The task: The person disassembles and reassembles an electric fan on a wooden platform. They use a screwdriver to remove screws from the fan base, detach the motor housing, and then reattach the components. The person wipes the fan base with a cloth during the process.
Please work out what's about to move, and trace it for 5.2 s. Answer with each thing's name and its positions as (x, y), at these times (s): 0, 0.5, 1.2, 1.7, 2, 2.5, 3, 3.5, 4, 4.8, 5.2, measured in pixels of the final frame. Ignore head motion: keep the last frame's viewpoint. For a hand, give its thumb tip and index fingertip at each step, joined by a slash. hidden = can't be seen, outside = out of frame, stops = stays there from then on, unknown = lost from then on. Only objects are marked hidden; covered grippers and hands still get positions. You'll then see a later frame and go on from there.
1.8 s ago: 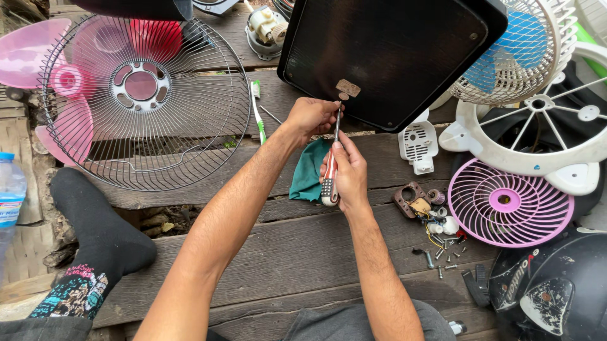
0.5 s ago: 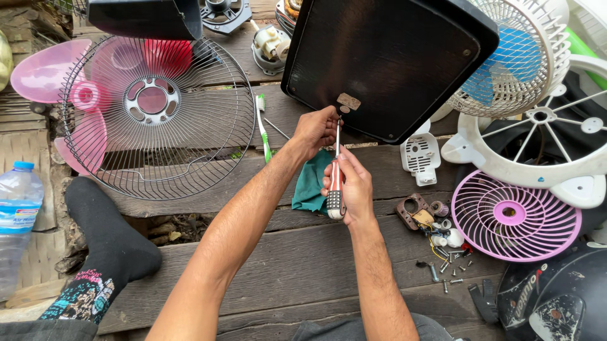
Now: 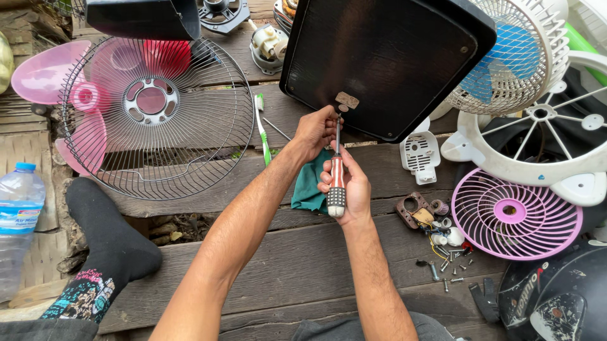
screwdriver with stars-and-stripes handle: (337, 176) (335, 173) (335, 170) (333, 167) stops
left hand: (336, 115)/(340, 121) (338, 114)/(343, 121) (338, 113)/(344, 121) (333, 133)/(343, 143) (332, 140)/(339, 147) (334, 136)/(336, 145) (335, 135)/(339, 141) (342, 135)/(339, 142) (335, 129)/(344, 137) (339, 125)/(344, 135) (343, 127)/(341, 134)
right hand: (347, 152)/(331, 143) (346, 149)/(332, 143) (343, 147)/(333, 147) (344, 146)/(329, 146) (345, 147)/(328, 148) (336, 147)/(323, 151) (336, 148)/(324, 153) (340, 148)/(330, 158) (344, 148)/(323, 149) (342, 150)/(322, 150) (334, 152)/(328, 157)

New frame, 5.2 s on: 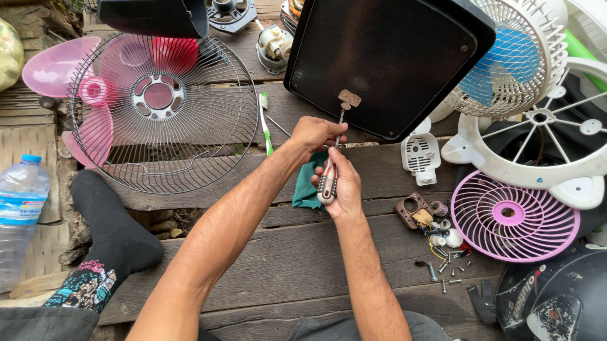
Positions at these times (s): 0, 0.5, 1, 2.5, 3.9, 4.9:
screwdriver with stars-and-stripes handle: (332, 166) (330, 164) (332, 163) (330, 163) (347, 163) (342, 159)
black fan base with stand: (387, 63) (387, 63) (387, 63) (387, 53) (392, 47) (388, 48)
left hand: (345, 126)/(343, 133) (349, 124)/(340, 133) (342, 122)/(342, 130) (319, 96)/(288, 60) (310, 105)/(296, 68) (325, 111)/(285, 70)
right hand: (336, 149)/(329, 155) (337, 151)/(322, 153) (342, 150)/(330, 153) (334, 148)/(332, 150) (356, 146)/(344, 144) (342, 143)/(347, 130)

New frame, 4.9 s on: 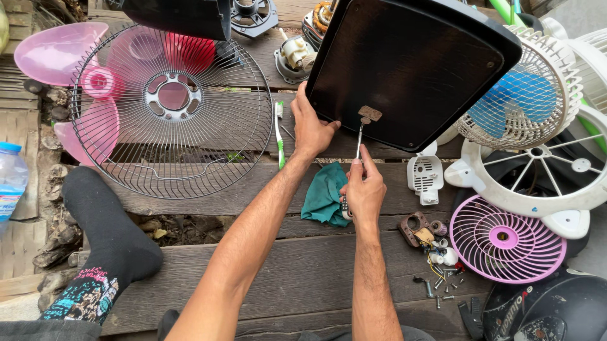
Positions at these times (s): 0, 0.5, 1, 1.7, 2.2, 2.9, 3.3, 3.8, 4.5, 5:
screwdriver with stars-and-stripes handle: (354, 175) (353, 176) (357, 171) (356, 173) (350, 175) (347, 174) (350, 172) (366, 196) (374, 191) (370, 200)
black fan base with stand: (410, 72) (412, 71) (412, 69) (412, 66) (415, 68) (407, 72) (407, 76) (401, 75) (405, 92) (405, 92)
left hand: (337, 124)/(303, 79) (338, 124)/(304, 80) (337, 124)/(304, 80) (341, 124)/(306, 83) (420, 83)/outside (396, 86)/(463, 5) (396, 89)/(464, 9) (393, 85)/outside (352, 175)/(380, 132) (323, 196)/(328, 190)
right hand: (356, 160)/(361, 146) (360, 158)/(362, 145) (350, 160)/(363, 143) (364, 157)/(362, 142) (355, 157)/(357, 144) (357, 154)/(356, 139) (359, 154)/(356, 139) (371, 176)/(359, 173) (368, 202)/(378, 190) (367, 219)/(382, 197)

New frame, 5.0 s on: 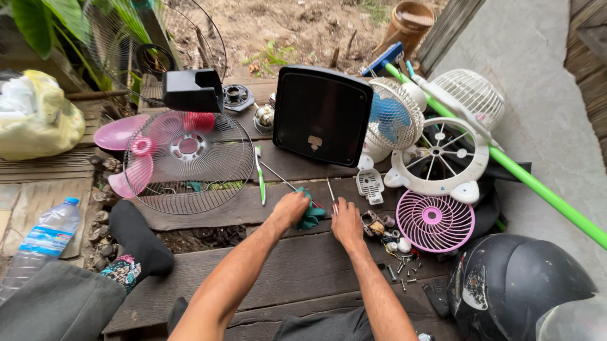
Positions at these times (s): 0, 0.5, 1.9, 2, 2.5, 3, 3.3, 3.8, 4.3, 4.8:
screwdriver with stars-and-stripes handle: (335, 204) (345, 212) stops
teal cloth: (309, 212) (326, 211) (306, 189) (307, 179) (311, 69) (300, 75) (319, 73) (363, 97) (357, 130) (368, 154)
left hand: (301, 208)/(304, 203) (344, 188)/(349, 175) (303, 188)/(315, 184) (293, 175)/(304, 170) (289, 110)/(281, 88) (306, 93)/(300, 70) (306, 91)/(300, 76) (302, 90)/(293, 77) (297, 91)/(287, 73) (312, 92)/(305, 50)
right hand: (333, 216)/(340, 197) (354, 193)/(341, 189) (303, 187)/(302, 167) (308, 175)/(306, 158) (324, 65)/(313, 51) (308, 76)/(300, 62) (336, 79)/(326, 57) (370, 108)/(378, 88) (358, 135)/(367, 127) (371, 153)/(376, 151)

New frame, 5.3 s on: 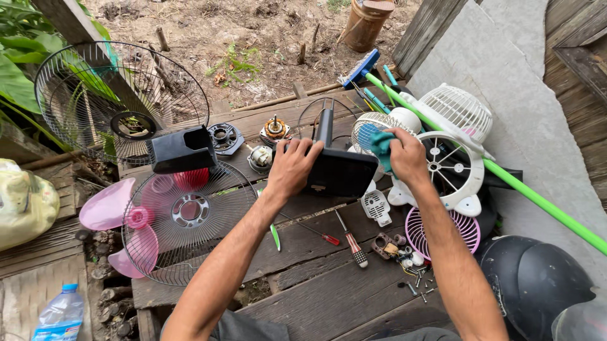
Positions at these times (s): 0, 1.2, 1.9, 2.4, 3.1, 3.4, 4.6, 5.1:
black fan base with stand: (334, 170) (331, 195) (328, 197) (328, 197) (336, 209) (343, 213) (332, 206) (332, 209)
teal cloth: (381, 145) (323, 173) (324, 177) (325, 177) (326, 185) (332, 189) (324, 182) (323, 186)
small white three-blade propeller: hidden (290, 161) (309, 159) (307, 162) (305, 168) (296, 179) (189, 211) (191, 212)
left hand: (304, 160)/(319, 143) (300, 188)/(301, 187) (300, 171)/(299, 169) (295, 171)/(293, 171) (290, 172)/(288, 169) (276, 178)/(274, 174) (242, 202)/(231, 189) (284, 138)/(264, 124)
right hand: (393, 140)/(383, 133) (310, 165)/(329, 151) (311, 171)/(331, 151) (311, 171)/(332, 151) (319, 178)/(334, 154) (323, 182)/(341, 159) (315, 176)/(335, 155) (314, 178)/(333, 158)

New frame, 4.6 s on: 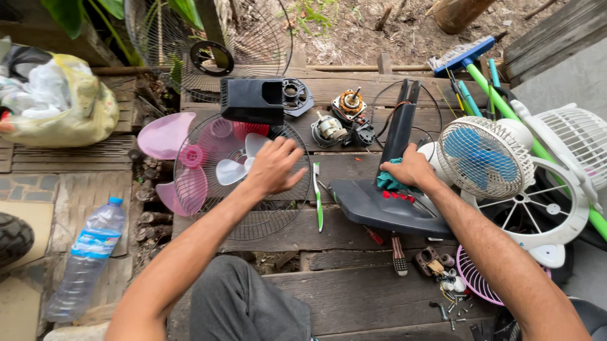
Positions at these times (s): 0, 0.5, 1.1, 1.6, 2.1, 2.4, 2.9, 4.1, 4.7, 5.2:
black fan base with stand: (393, 205) (392, 211) (396, 210) (391, 213) (388, 219) (389, 223) (375, 180) (389, 152) (387, 158) (372, 161)
teal cloth: (390, 176) (388, 180) (390, 179) (386, 182) (384, 187) (383, 188) (381, 151) (396, 131) (388, 141) (374, 146)
fan motor with copper windings: (350, 104) (351, 105) (347, 107) (342, 92) (330, 90) (324, 92) (309, 83) (308, 108) (309, 115) (308, 117)
left hand: (304, 171)/(297, 154) (361, 114)/(344, 92) (359, 120)/(339, 95) (357, 103)/(335, 75) (349, 97)/(319, 71) (344, 99)/(311, 68) (335, 90)/(286, 52) (330, 121)/(287, 90) (331, 127)/(291, 95) (329, 130)/(290, 99)
right hand: (383, 167)/(412, 150) (382, 169)/(409, 153) (384, 168)/(411, 154) (381, 170)/(408, 155) (378, 174)/(407, 158) (381, 171)/(410, 158) (382, 135)/(415, 123) (406, 117)/(443, 110) (397, 130)/(434, 121) (382, 132)/(419, 123)

